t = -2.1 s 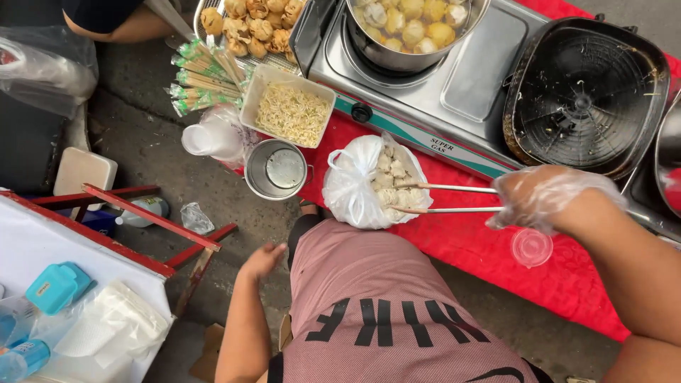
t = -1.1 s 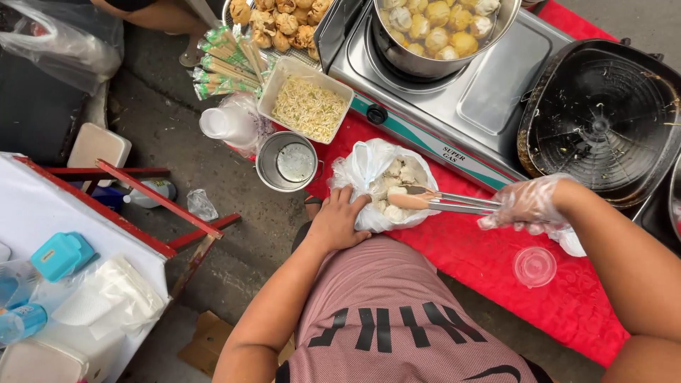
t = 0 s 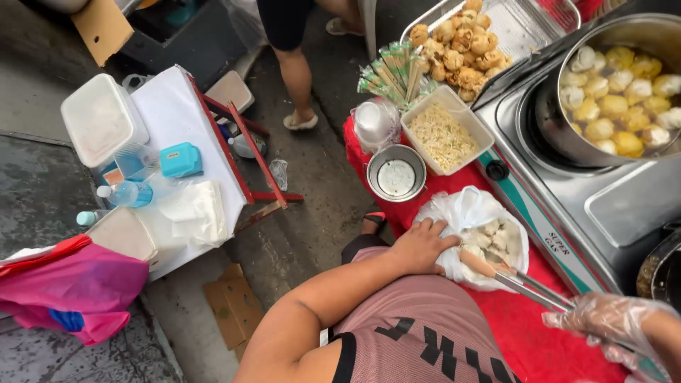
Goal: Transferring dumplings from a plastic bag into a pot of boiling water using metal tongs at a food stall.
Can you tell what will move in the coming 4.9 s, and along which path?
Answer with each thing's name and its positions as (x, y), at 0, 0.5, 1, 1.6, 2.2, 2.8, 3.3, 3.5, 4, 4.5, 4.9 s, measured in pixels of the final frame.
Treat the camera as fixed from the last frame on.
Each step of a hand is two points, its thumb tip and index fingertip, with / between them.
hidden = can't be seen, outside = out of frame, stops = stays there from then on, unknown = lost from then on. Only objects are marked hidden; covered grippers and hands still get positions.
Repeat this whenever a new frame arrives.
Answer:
metal tongs: (519, 283) (535, 292) (533, 287) (521, 295) (535, 299) (530, 283) (640, 216) (634, 172) (545, 286) (525, 276) (537, 297)
white dumpling: hidden hidden hidden hidden hidden hidden (620, 154) (594, 121) (571, 125) stops
left hand: (442, 275)/(458, 239) (437, 275)/(451, 241) (438, 276)/(451, 244) (437, 276)/(451, 243) (437, 276)/(451, 241) (437, 276)/(450, 241) (438, 276)/(450, 241) (437, 275)/(449, 240) (440, 285)/(453, 242) stops
right hand: (545, 315)/(580, 329) (554, 323)/(569, 347) (555, 330)/(597, 345) (537, 327)/(562, 349) (549, 348)/(585, 363) (548, 325)/(575, 336) (628, 264)/(647, 287) (625, 216)/outside (574, 339)/(602, 321) (548, 312)/(594, 320) (567, 347)/(606, 355)

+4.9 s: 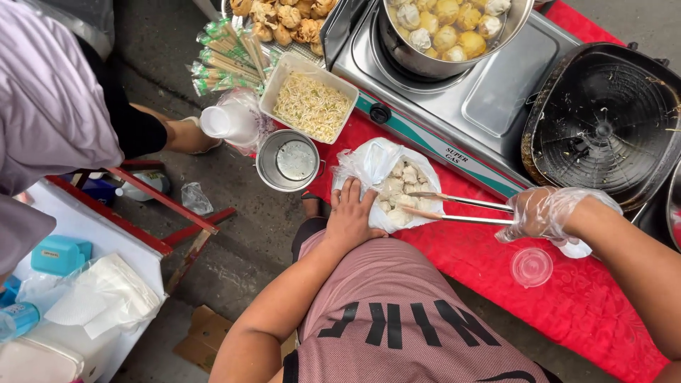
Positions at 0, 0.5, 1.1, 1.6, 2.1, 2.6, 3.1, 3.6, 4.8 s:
metal tongs: (460, 210) (441, 204) (492, 145) (512, 61) (472, 197) (464, 199) (446, 201) (529, 46) (463, 200)
white dumpling: hidden hidden (434, 124) (446, 46) stops
white dumpling: hidden hidden hidden hidden hidden hidden (400, 195) (474, 2) (473, 23)
left hand: (385, 238)/(374, 194) (383, 237)/(375, 195) (386, 235)/(373, 192) (383, 233)/(370, 192) (389, 230)/(382, 193) (390, 197)/(373, 181) (377, 240)/(375, 190) (375, 229)/(374, 193) (378, 190)/(366, 186)
right hand: (496, 241)/(526, 231) (479, 229)/(496, 220) (556, 156)/(550, 149) (522, 113)/(567, 107) (507, 232)/(544, 228) (502, 233)/(529, 219) (481, 239)/(498, 222) (535, 104)/(577, 71) (504, 233)/(525, 214)

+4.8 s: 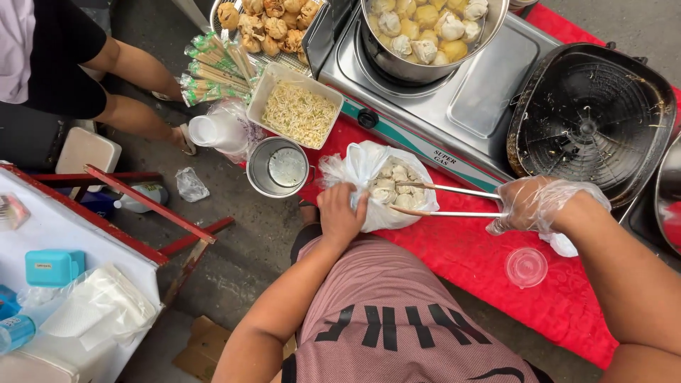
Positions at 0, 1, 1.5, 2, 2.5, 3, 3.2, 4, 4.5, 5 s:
metal tongs: (449, 201) (517, 46) (524, 49) (450, 214) (450, 213) (450, 206) (442, 202) (465, 14) (488, 109) (440, 206)
white dumpling: hidden outside (457, 7) stops
white dumpling: hidden hidden hidden hidden hidden hidden (398, 191) outside hidden hidden
left hand: (366, 195)/(354, 191) (353, 227)/(360, 194) (350, 221)/(351, 189) (361, 216)/(352, 198) (369, 220)/(353, 203) (363, 216)/(354, 205) (352, 219)/(353, 206) (354, 217)/(353, 203) (360, 218)/(356, 193) (371, 224)/(380, 197)
right hand: (489, 233)/(510, 214) (523, 100)/(572, 113) (518, 101)/(568, 143) (481, 252)/(508, 246) (486, 248)/(512, 239) (488, 240)/(510, 226) (475, 232)/(497, 221) (480, 64)/(521, 52) (520, 167)/(539, 163) (465, 239)/(499, 239)

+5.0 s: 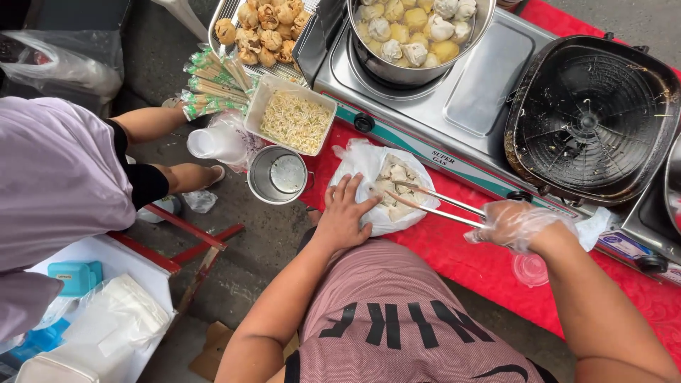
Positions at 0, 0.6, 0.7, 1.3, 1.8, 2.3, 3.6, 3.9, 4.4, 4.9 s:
metal tongs: (438, 204) (423, 216) (429, 213) (447, 211) (449, 214) (458, 217) (454, 211) (451, 215) (433, 217) (420, 225)
left hand: (371, 225)/(379, 198) (355, 221)/(352, 209) (356, 219)/(353, 208) (359, 213)/(359, 199) (359, 215)/(357, 201) (362, 214)/(357, 193) (366, 198)/(349, 167) (355, 201)/(377, 178) (339, 219)/(342, 206) (352, 212)/(349, 206)
right hand: (465, 237)/(499, 236) (460, 245)/(481, 228) (464, 242)/(485, 224) (484, 252)/(512, 238) (483, 253)/(516, 242) (491, 256)/(514, 242) (486, 253)/(515, 243) (482, 257)/(511, 247) (458, 253)/(489, 248) (432, 261)/(449, 267)

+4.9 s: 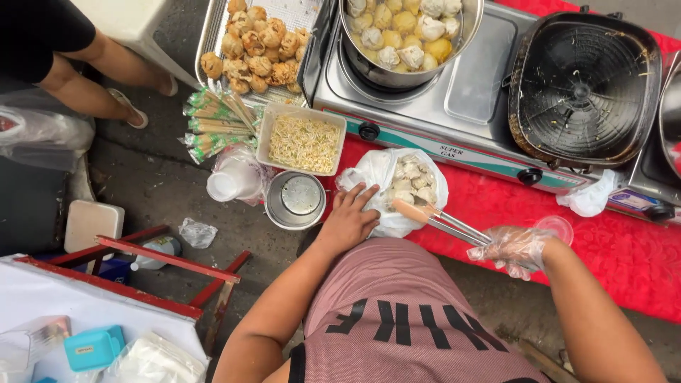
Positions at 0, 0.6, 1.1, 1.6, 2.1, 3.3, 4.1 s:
metal tongs: (447, 223) (450, 224) (432, 225) (438, 227) (443, 231) (484, 115) (484, 63)
white dumpling: hidden hidden hidden hidden hidden (459, 71) (439, 55)
left hand: (377, 224)/(372, 219) (368, 219)/(369, 214) stops
right hand: (468, 256)/(484, 258) (475, 252)/(469, 272) (438, 263)/(443, 270) (448, 267)/(446, 280) (463, 264)/(454, 284) (477, 170)/(483, 180) (493, 111)/(537, 125)

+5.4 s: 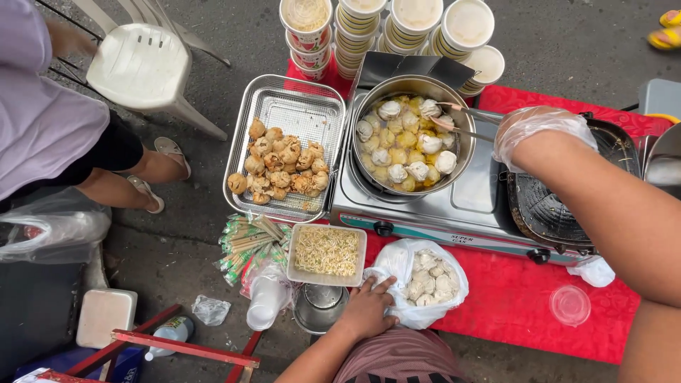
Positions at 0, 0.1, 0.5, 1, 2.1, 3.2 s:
metal tongs: (468, 122) (467, 121) (476, 110) (450, 123) (445, 162) (588, 212)
right hand: (513, 147)/(515, 149) (492, 151)/(510, 136) (509, 141)/(532, 125) (479, 155)/(508, 148) (475, 209)/(497, 201) (548, 234)/(590, 248)

